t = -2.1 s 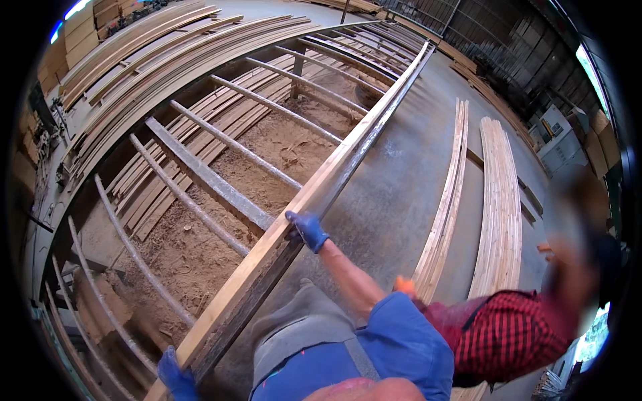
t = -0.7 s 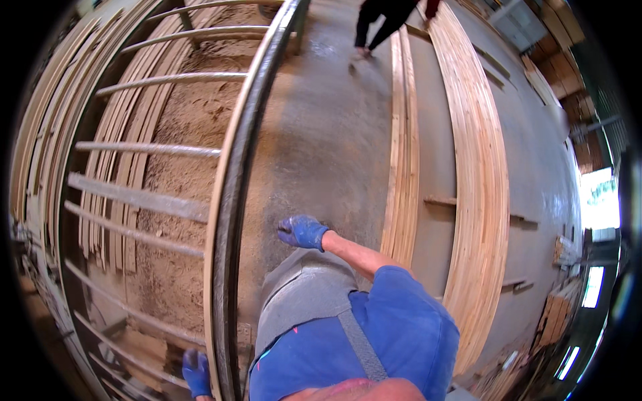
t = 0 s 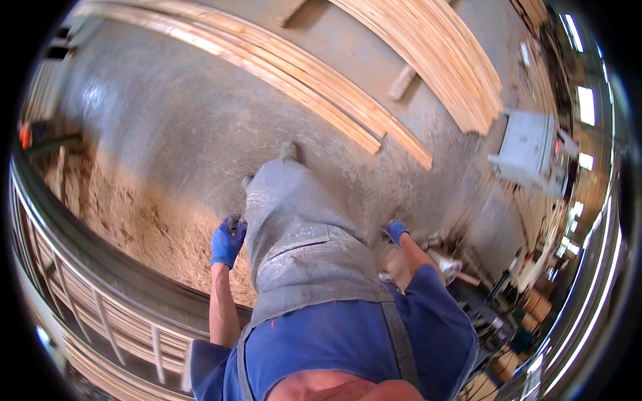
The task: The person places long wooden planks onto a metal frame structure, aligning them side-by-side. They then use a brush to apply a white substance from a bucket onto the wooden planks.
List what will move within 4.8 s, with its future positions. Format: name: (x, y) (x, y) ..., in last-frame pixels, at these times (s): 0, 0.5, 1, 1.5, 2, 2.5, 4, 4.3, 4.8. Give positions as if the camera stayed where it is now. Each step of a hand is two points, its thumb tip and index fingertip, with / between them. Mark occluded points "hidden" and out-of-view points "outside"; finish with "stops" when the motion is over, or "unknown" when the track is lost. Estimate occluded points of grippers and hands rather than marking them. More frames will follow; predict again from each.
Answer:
long wooden plank: (261, 70) (261, 70) (299, 103) (286, 90) (316, 124) (274, 255) (223, 258) (206, 243) (202, 282)
long wooden plank: (261, 75) (261, 75) (297, 107) (291, 88) (312, 113) (279, 244) (223, 240) (199, 214) (194, 256)
left hand: (245, 224)/(239, 217) (319, 207)/(307, 200) (348, 180)/(340, 168) (353, 185)/(343, 177) (396, 178)/(394, 171) (373, 304)/(372, 298) (388, 299)/(365, 308) (416, 295)/(402, 301) (422, 302)/(413, 306)
right hand: (380, 224)/(380, 230) (385, 188)/(390, 179) (363, 154)/(371, 138) (377, 169)/(384, 162) (409, 207)/(403, 201) (364, 273)/(364, 272) (294, 272)/(291, 281) (235, 231)/(241, 258) (265, 276)/(272, 292)

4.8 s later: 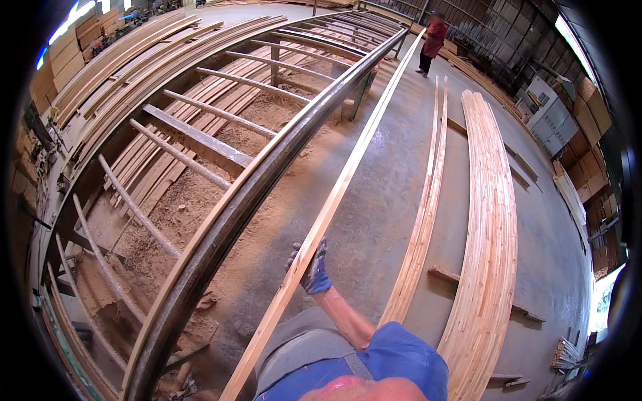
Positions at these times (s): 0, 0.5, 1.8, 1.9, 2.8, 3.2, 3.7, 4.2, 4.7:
long wooden plank: (339, 190) (260, 176) (201, 199) (192, 217) (217, 169) (200, 167) (90, 275) stops
long wooden plank: (343, 192) (244, 187) (191, 202) (186, 216) (216, 166) (216, 166) (216, 194) (181, 302) (182, 290)
left hand: outside outside (132, 316)/(122, 306) (134, 319)/(123, 309) (102, 332)/(101, 334) (99, 332)/(96, 328) (109, 287)/(102, 275) (142, 336)/(138, 334) (148, 329)/(140, 330)
right hand: (325, 241)/(296, 246) (195, 261)/(187, 264) (146, 249)/(148, 240) (149, 245)/(148, 232) (132, 223)/(147, 216) (123, 204)/(136, 200) (173, 244)/(170, 229) (194, 241)/(189, 230) (197, 239)/(193, 230)

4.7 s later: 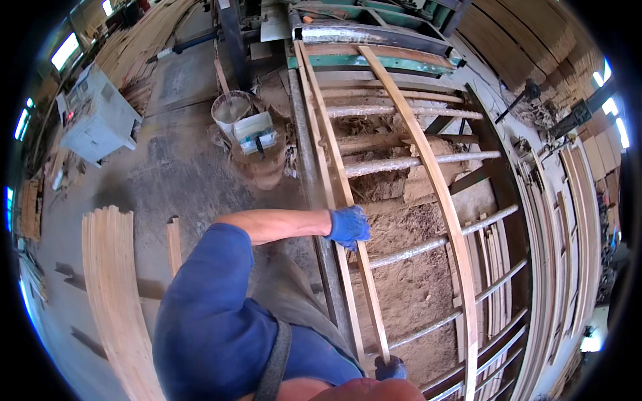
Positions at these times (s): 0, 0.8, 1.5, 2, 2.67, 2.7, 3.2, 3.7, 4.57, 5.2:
long wooden plank: (364, 266) (440, 365) stops
box-shaped glue applicator with handle: (255, 130) (255, 130) (246, 120) (318, 77) (310, 30) (311, 30) (316, 43) (372, 181) outside outside
left hand: (352, 248)/(358, 236) (236, 209)/(236, 207) (213, 289)/(216, 293) (201, 234)/(206, 240) (210, 247)/(218, 255) (209, 247)/(218, 255) (209, 240)/(217, 247) (223, 278)/(228, 282) (244, 392)/(248, 390) outside
right hand: (377, 359)/(388, 358) (266, 166)/(272, 161) (249, 133)/(252, 138) (324, 95)/(325, 108) (313, 41)/(315, 49) (312, 39)/(313, 46) (320, 55)/(321, 63) (376, 205)/(378, 218) outside outside

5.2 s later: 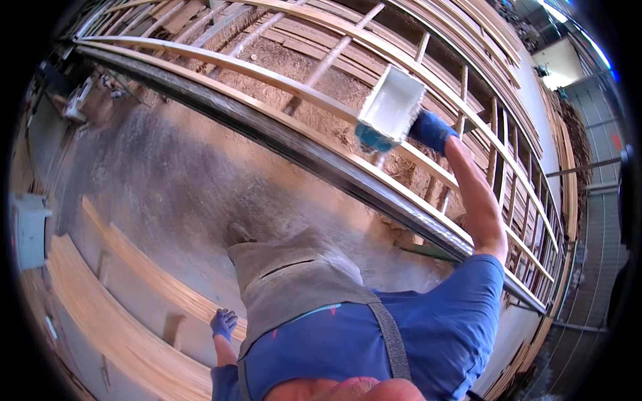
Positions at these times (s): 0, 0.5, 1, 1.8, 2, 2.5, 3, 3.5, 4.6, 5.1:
long wooden plank: (406, 149) (406, 149) (406, 149) (406, 149) (406, 149) (406, 149) (406, 149) (554, 278) (549, 272) (545, 274)
box-shaped glue applicator with handle: (389, 108) (495, 190) (519, 224) (541, 250) (544, 258) (550, 266) (553, 271) (561, 272) (558, 270) (553, 267)
left hand: (218, 307)/(227, 309) (310, 307)/(312, 303) (382, 369)/(384, 365) (452, 357)/(452, 355) (465, 352)/(463, 351) (482, 340)/(483, 340) (498, 334)/(498, 333) (550, 279)/(554, 274) (547, 273)/(547, 273) (548, 277)/(548, 274)
right hand: (405, 127)/(405, 123) (498, 203)/(495, 197) (523, 234)/(520, 231) (541, 258)/(541, 255) (545, 264)/(544, 260) (549, 272)/(549, 269) (553, 275)/(552, 273) (560, 277)/(560, 274) (557, 274)/(557, 272) (554, 271)/(554, 268)

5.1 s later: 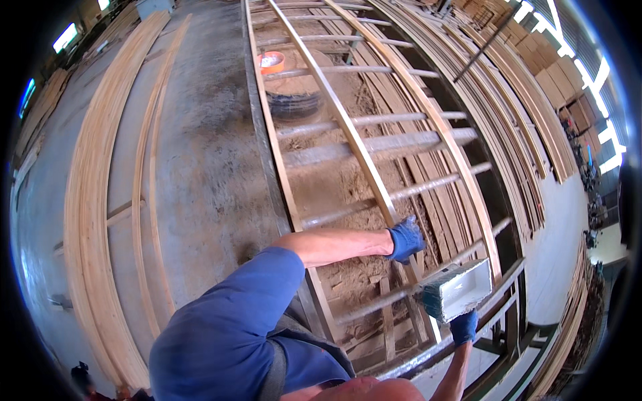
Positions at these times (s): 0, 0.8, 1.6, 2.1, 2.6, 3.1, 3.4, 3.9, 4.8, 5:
long wooden plank: (356, 142) (343, 68) stops
box-shaped glue applicator with handle: (456, 291) (332, 46) outside outside outside outside outside stops
left hand: (404, 251)/(409, 242) (198, 114)/(197, 116) (168, 62)/(170, 64) (187, 55)/(188, 57) (192, 7)/(193, 8) (199, 16)/(200, 16) outside (204, 1)/(205, 1) outside outside
right hand: (453, 309)/(460, 301) (341, 61)/(344, 65) outside outside outside outside outside stops

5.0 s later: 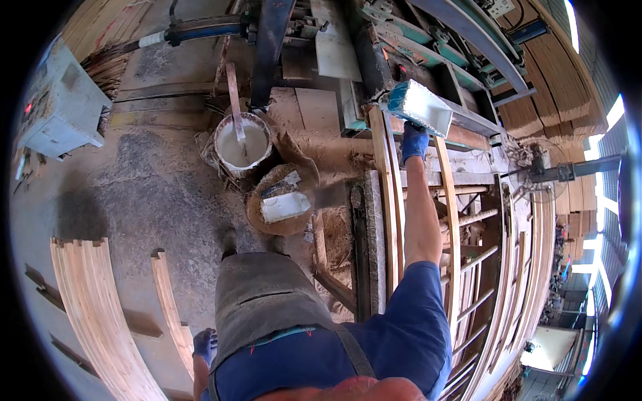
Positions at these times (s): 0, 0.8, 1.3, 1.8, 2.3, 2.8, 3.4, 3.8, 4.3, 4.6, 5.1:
long wooden plank: (400, 241) (400, 241) (400, 241) (403, 331) (400, 356) (424, 359) (430, 384) (439, 391) (414, 387) (418, 384) (430, 307)
box-shaped glue applicator with handle: (419, 108) (303, 211) (292, 210) (293, 208) (293, 208) hidden hidden hidden hidden hidden hidden
left hand: (211, 329)/(214, 331) (163, 295)/(168, 300) (158, 299)/(163, 303) (207, 242)/(210, 247) (327, 283)/(326, 281) (424, 240)/(416, 247) (452, 225)/(446, 217) (460, 211)/(461, 221) (420, 214)/(406, 211) (415, 217)/(403, 214) (439, 225)/(430, 237)
right hand: (407, 120)/(407, 119) (302, 229)/(304, 224) (290, 232)/(294, 225) (396, 347)/(413, 340) (400, 353)/(404, 348) (420, 377)/(421, 376) outside/(419, 396) outside (410, 398)/(406, 394) (419, 394)/(415, 389) (426, 376)/(420, 375)

